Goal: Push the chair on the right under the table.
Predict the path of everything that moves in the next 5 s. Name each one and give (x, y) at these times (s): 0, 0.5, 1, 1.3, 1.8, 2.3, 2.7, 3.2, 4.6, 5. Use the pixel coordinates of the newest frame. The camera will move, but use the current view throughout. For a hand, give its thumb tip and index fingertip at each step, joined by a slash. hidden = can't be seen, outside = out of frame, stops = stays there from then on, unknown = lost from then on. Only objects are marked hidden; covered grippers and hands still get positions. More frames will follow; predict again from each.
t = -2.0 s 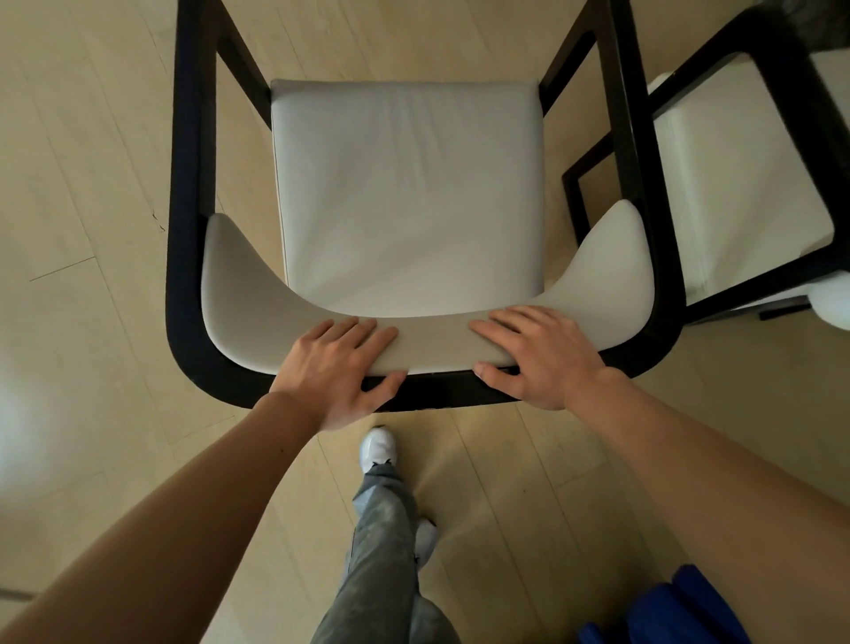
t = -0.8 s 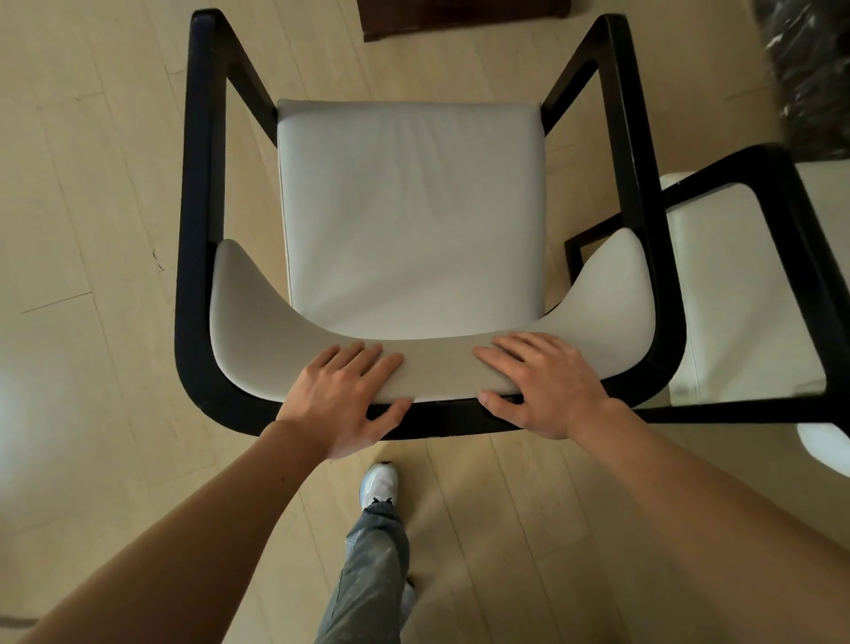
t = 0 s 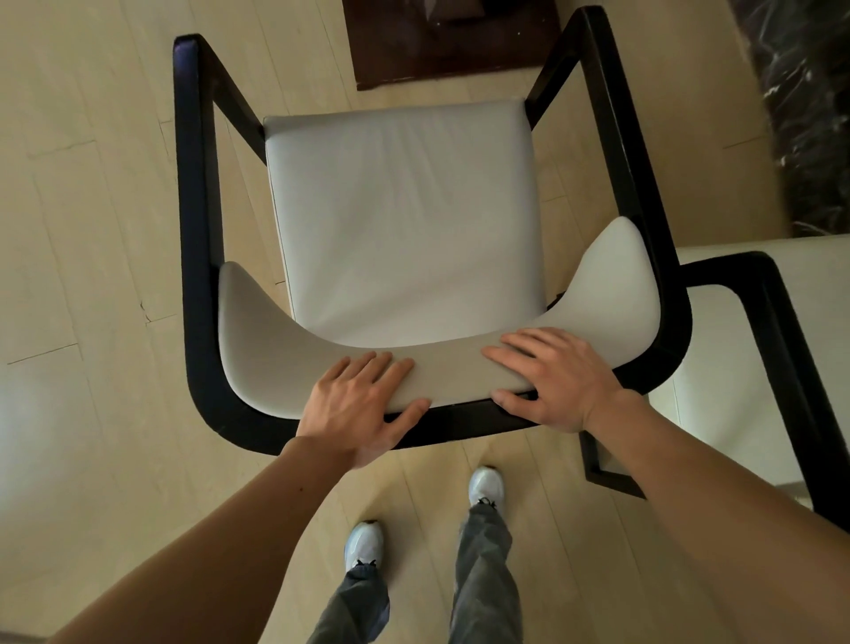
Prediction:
black-framed armchair with grey seat: (410, 239) (437, 181) (446, 131) (438, 103) (422, 60) (406, 27) (401, 26) (405, 23) outside outside
left hand: (422, 393)/(402, 363) (448, 320)/(424, 294) (459, 252)/(433, 239) (458, 221)/(432, 212) (448, 160)/(423, 160) (435, 129)/(410, 131) (435, 134)/(409, 135) (433, 136)/(410, 134) (320, 87)/(314, 89) (312, 79)/(309, 82)
right hand: (496, 384)/(492, 347) (518, 310)/(513, 284) (527, 239)/(518, 222) (525, 207)/(515, 193) (515, 146)/(504, 139) (502, 117)/(494, 113) (501, 112)/(494, 113) (500, 119)/(495, 116) (397, 94)/(407, 92) (388, 89)/(399, 86)

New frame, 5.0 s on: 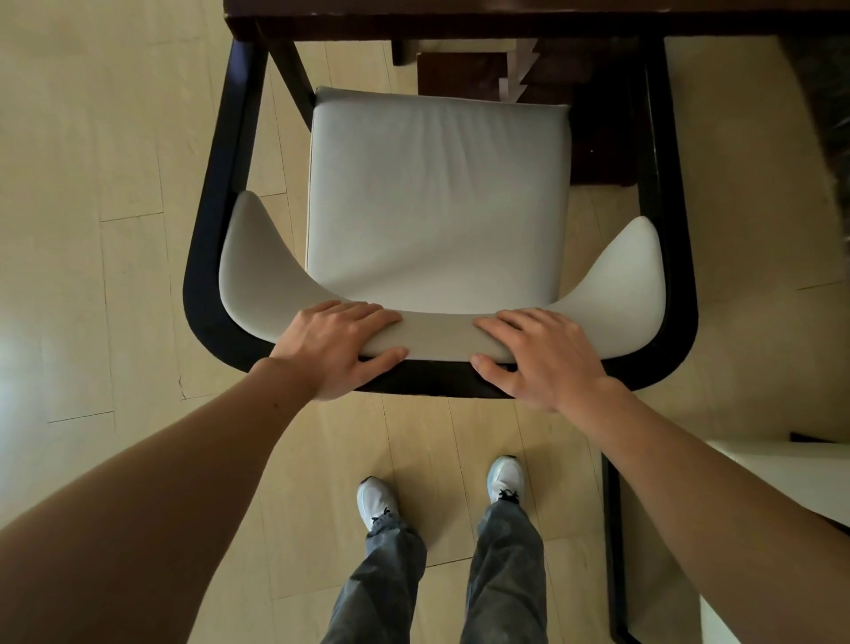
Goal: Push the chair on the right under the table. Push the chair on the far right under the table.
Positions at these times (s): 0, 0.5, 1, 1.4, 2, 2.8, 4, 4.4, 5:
left hand: (399, 343)/(392, 314) (402, 350)/(393, 318) (375, 358)/(361, 316) (415, 437)/(390, 318) unknown
right hand: (476, 351)/(484, 322) (475, 355)/(486, 326) (474, 357)/(501, 317) (579, 451)/(596, 344) unknown

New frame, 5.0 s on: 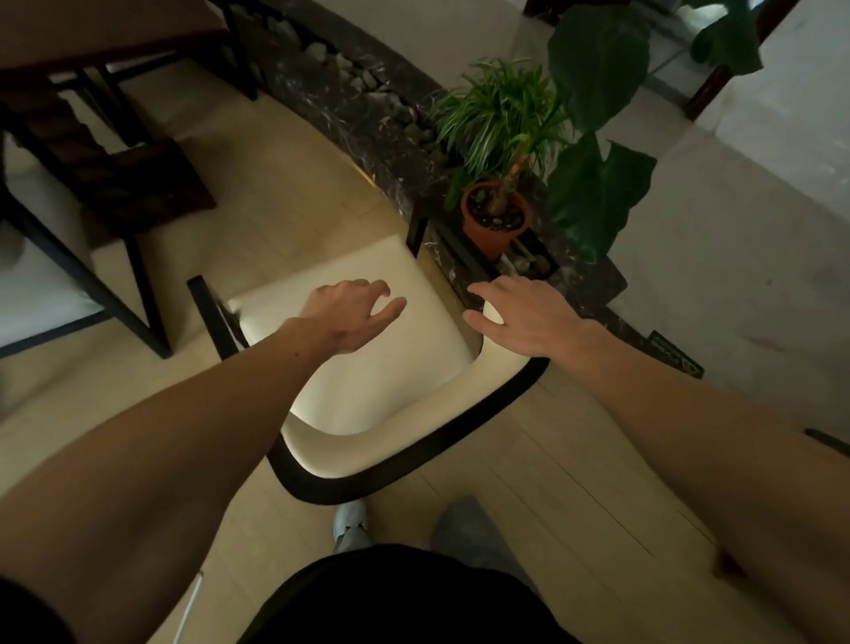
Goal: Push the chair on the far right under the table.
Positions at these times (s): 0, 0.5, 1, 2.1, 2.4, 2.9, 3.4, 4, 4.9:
black-framed armchair with cream seat: (372, 359) (372, 359) (372, 359) (351, 338) (354, 337) (358, 337) (355, 338) (368, 339) (365, 332)
left hand: (400, 292)/(383, 288) (394, 332)/(367, 332) (413, 395)/(387, 398) (397, 422)/(378, 427) (395, 418)/(379, 424) (396, 415)/(380, 425) (413, 409)/(397, 421) (477, 400)/(437, 405) (480, 383)/(439, 388)
right hand: (465, 307)/(470, 281) (476, 307)/(471, 288) (470, 359)/(462, 340) (454, 383)/(459, 378) (454, 378)/(457, 373) (454, 380)/(460, 377) (465, 370)/(464, 366) (500, 360)/(485, 352) (499, 354)/(481, 340)

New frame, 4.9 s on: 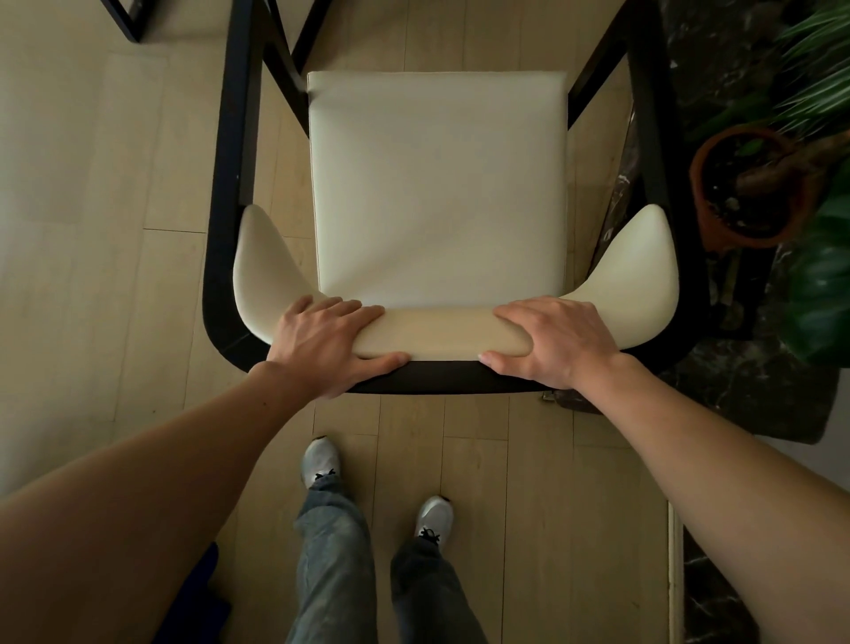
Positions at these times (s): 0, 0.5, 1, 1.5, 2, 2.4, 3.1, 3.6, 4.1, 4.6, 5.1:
black-framed armchair with cream seat: (440, 199) (437, 160) (426, 78) outside outside outside outside outside outside outside outside
left hand: (404, 350)/(380, 308) (404, 300)/(380, 267) (398, 204)/(379, 186) (397, 101)/(378, 103) (400, 50)/(379, 63) (394, 8)/(375, 25) outside outside outside outside outside
right hand: (480, 349)/(499, 314) (481, 300)/(497, 270) (474, 209)/(491, 192) (470, 105)/(488, 103) (471, 60)/(489, 65) (465, 17)/(483, 28) outside outside outside outside outside

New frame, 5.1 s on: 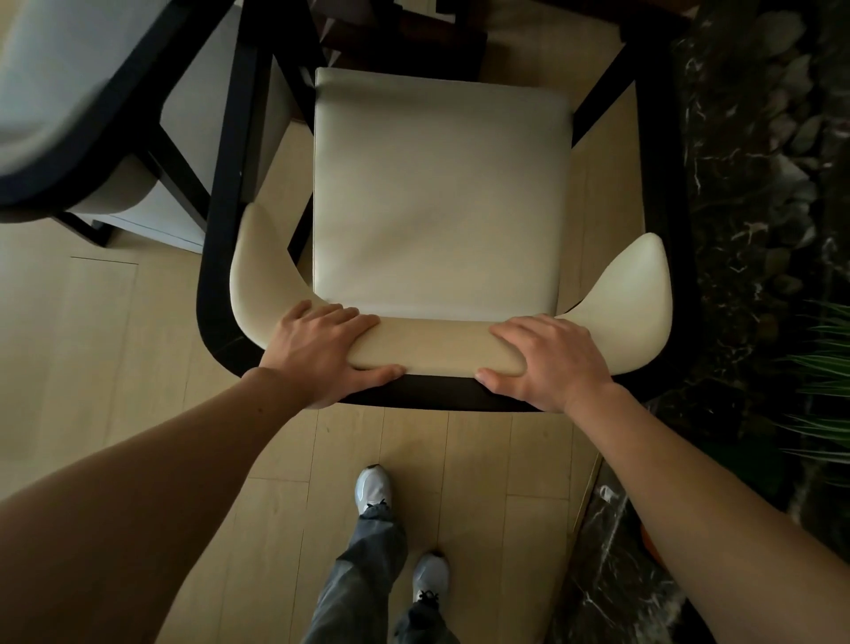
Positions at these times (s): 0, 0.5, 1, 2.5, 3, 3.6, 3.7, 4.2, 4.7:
black-framed armchair with cream seat: (438, 208) (435, 183) (441, 155) (439, 138) (403, 144) (343, 155) (340, 151) (352, 153) (364, 141)
left hand: (400, 364)/(374, 320) (391, 328)/(370, 289) (381, 288)/(366, 252) (370, 278)/(353, 244) (304, 284)/(304, 244) (237, 286)/(255, 248) (238, 286)/(255, 248) stops
right hand: (479, 367)/(497, 330) (470, 336)/(490, 303) (458, 301)/(481, 278) (451, 296)/(479, 276) (386, 311)/(427, 293) (322, 322)/(372, 307) stops

